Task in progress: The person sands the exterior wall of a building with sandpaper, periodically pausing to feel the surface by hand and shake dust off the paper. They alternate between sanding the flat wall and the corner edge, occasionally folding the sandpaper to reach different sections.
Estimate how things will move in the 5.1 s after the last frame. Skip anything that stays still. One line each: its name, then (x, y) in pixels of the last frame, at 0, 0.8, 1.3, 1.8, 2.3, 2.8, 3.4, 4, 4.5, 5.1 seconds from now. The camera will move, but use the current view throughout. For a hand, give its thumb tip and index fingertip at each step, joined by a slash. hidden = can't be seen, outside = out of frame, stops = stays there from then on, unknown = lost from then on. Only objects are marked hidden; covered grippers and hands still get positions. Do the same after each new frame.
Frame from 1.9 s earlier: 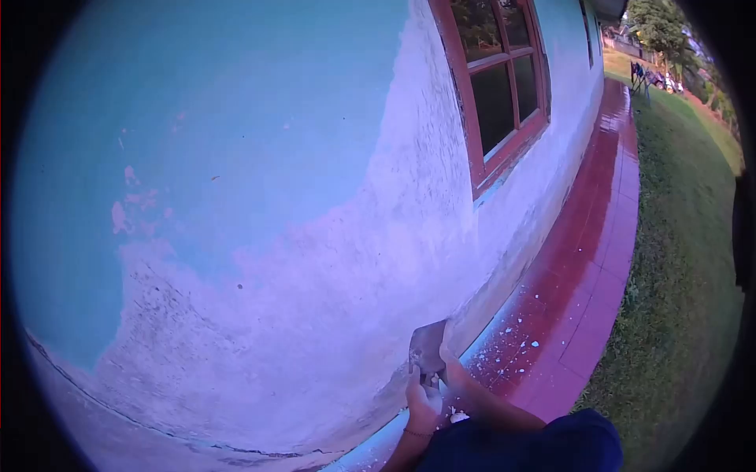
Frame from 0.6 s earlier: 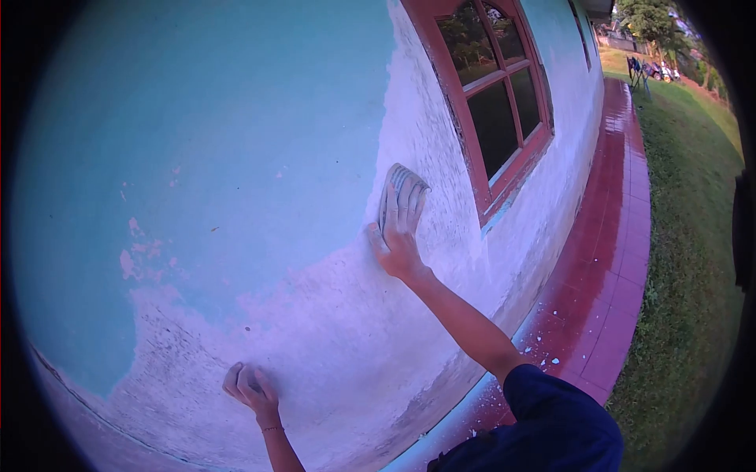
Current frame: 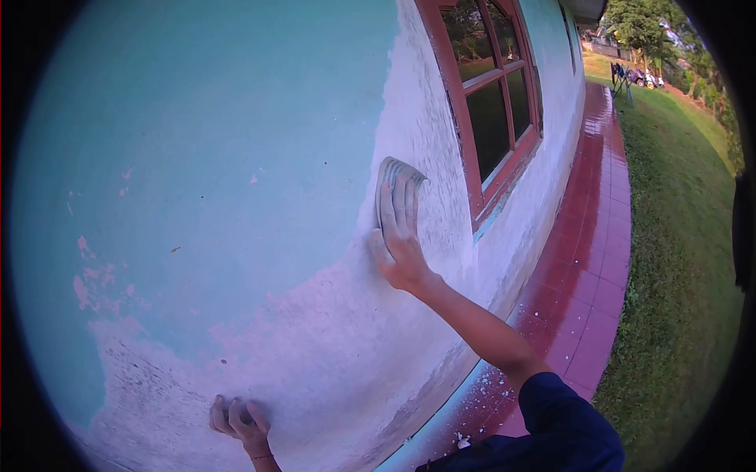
gray sandpaper sheet: (399, 189) (419, 97) (420, 111) (416, 117) (411, 100) (421, 76) (407, 114) (384, 213) (410, 114) (397, 207)
left hand: (246, 406)/(234, 403) (249, 406)/(236, 402) (252, 406)/(237, 400) (252, 405)/(236, 399) (252, 406)/(238, 399) (253, 407)/(239, 401) (255, 406)/(242, 401) (260, 411)/(244, 402) stops
right hand: (374, 232)/(387, 184) (392, 130)/(411, 95) (399, 144)/(415, 108) (394, 150)/(411, 113) (389, 132)/(404, 100) (398, 103)/(407, 94) (383, 141)/(404, 111) (365, 252)/(380, 207) (392, 140)/(406, 114) (380, 236)/(394, 196)

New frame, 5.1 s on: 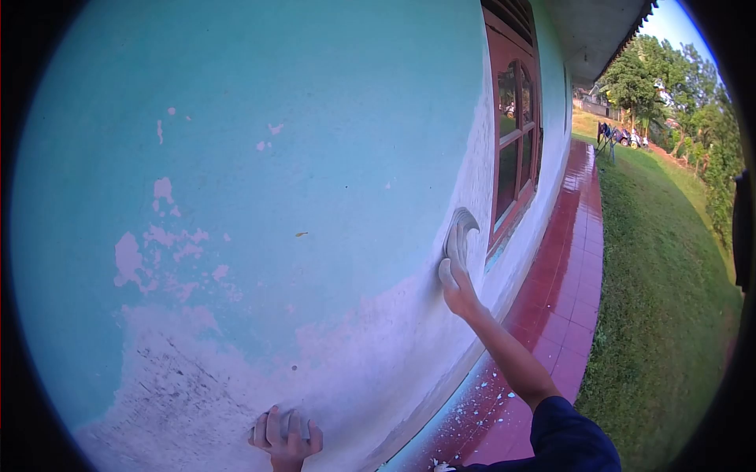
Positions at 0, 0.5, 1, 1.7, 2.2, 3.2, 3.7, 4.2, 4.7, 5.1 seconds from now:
gray sandpaper sheet: (461, 234) (442, 265) (427, 288) (466, 233) (443, 267) (444, 268) (472, 366) (550, 467) (536, 449) (475, 365)
left hand: (306, 425)/(292, 416) (304, 425)/(289, 415) (304, 424)/(292, 417) (304, 427)/(290, 417) (305, 426)/(290, 415) (309, 427)/(298, 416) (308, 427)/(297, 419) (465, 297)/(462, 258) (434, 425)/(429, 408) (364, 425)/(348, 400)
right hand: (446, 256)/(456, 225) (424, 292)/(437, 257) (404, 314)/(424, 282) (434, 256)/(441, 244) (418, 285)/(439, 263) (427, 281)/(443, 247) (485, 349)/(481, 348) (560, 448)/(553, 453) (544, 432)/(538, 436) (479, 358)/(479, 342)

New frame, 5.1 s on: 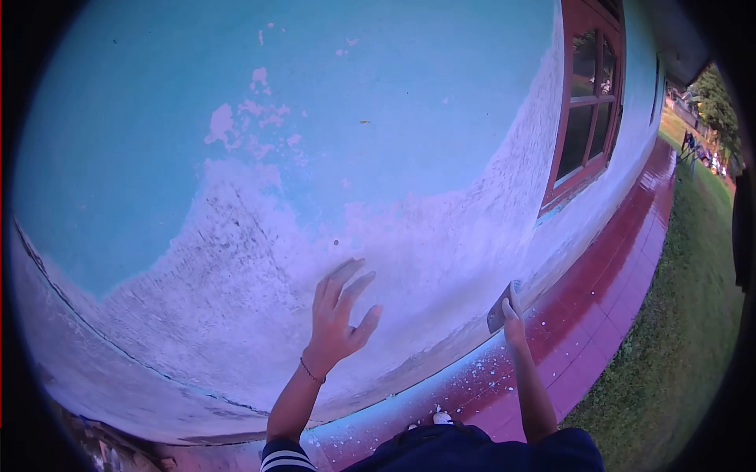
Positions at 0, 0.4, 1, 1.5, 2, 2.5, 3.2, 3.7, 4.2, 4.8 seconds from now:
gray sandpaper sheet: (502, 308) (370, 238) (330, 255) (349, 244) (409, 230) (422, 222) (340, 221) (410, 218) (334, 224) (282, 249)
left hand: (379, 308)/(373, 279) (248, 316)/(235, 304) (199, 305)/(187, 296) (198, 291)/(177, 282) (209, 288)/(190, 276) (215, 290)/(194, 275) (220, 291)/(197, 276) (218, 294)/(194, 277) stops
right hand: (508, 301)/(512, 286) (346, 267)/(352, 232) (324, 274)/(330, 239) (339, 266)/(343, 232) (363, 252)/(375, 223) (376, 233)/(389, 203) (315, 254)/(320, 217) (360, 234)/(377, 201) (346, 241)/(363, 208) (289, 268)/(283, 232)

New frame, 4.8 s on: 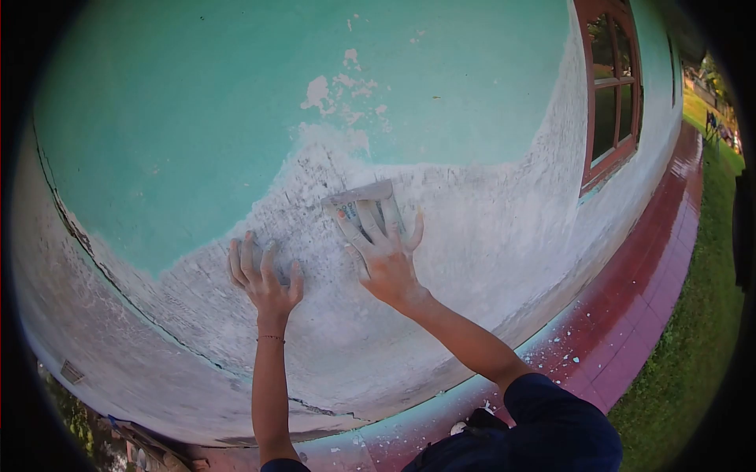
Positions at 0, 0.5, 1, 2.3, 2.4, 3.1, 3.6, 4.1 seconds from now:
gray sandpaper sheet: (365, 211) (376, 206) (454, 200) (540, 309) (504, 334) (550, 350) (558, 332) (585, 211)
left hand: (290, 261)/(271, 244) (288, 262)/(270, 245) (285, 261)/(267, 244) (455, 336)/(470, 334) (449, 324)/(479, 326) (541, 334)/(538, 328) (562, 326)/(549, 300) (503, 223)/(486, 186)
right hand: (370, 231)/(367, 194) (373, 234)/(371, 200) (410, 229)/(414, 200) (551, 302)/(528, 298) (536, 321)/(525, 325) (558, 343)/(545, 328) (557, 346)/(543, 333) (589, 224)/(579, 212)

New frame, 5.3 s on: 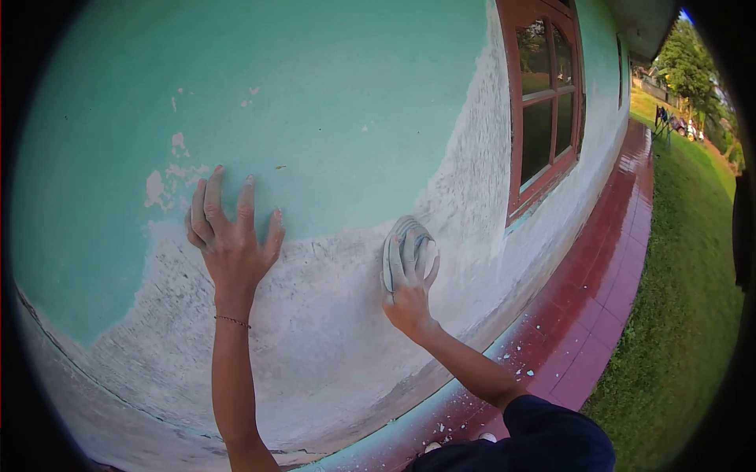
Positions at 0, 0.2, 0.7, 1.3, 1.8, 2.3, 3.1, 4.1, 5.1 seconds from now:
gray sandpaper sheet: (408, 249) (463, 137) (454, 141) (472, 95) (475, 91) (477, 82) (423, 206) (457, 133) (468, 108)
right hand: (390, 267)/(402, 227) (433, 167)/(449, 136) (426, 172)/(440, 145) (445, 129)/(449, 114) (451, 109)/(455, 109) (458, 94)/(455, 95) (404, 226)/(414, 189) (442, 141)/(452, 115) (453, 123)/(462, 102)

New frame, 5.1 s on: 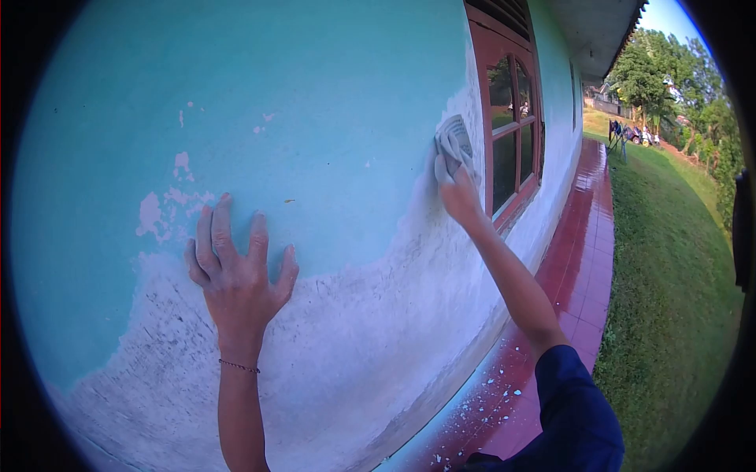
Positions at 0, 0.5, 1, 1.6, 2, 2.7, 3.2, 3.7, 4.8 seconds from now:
gray sandpaper sheet: (454, 144) (472, 105) (455, 155) (440, 197) (459, 147) (433, 204) (437, 203) (435, 215) (424, 238)
right hand: (441, 159)/(447, 139) (455, 117)/(456, 114) (434, 185)/(440, 156) (423, 218)/(431, 185) (439, 168)/(441, 158) (418, 218)/(427, 187) (417, 223)/(430, 190) (416, 225)/(429, 195) (404, 258)/(416, 222)

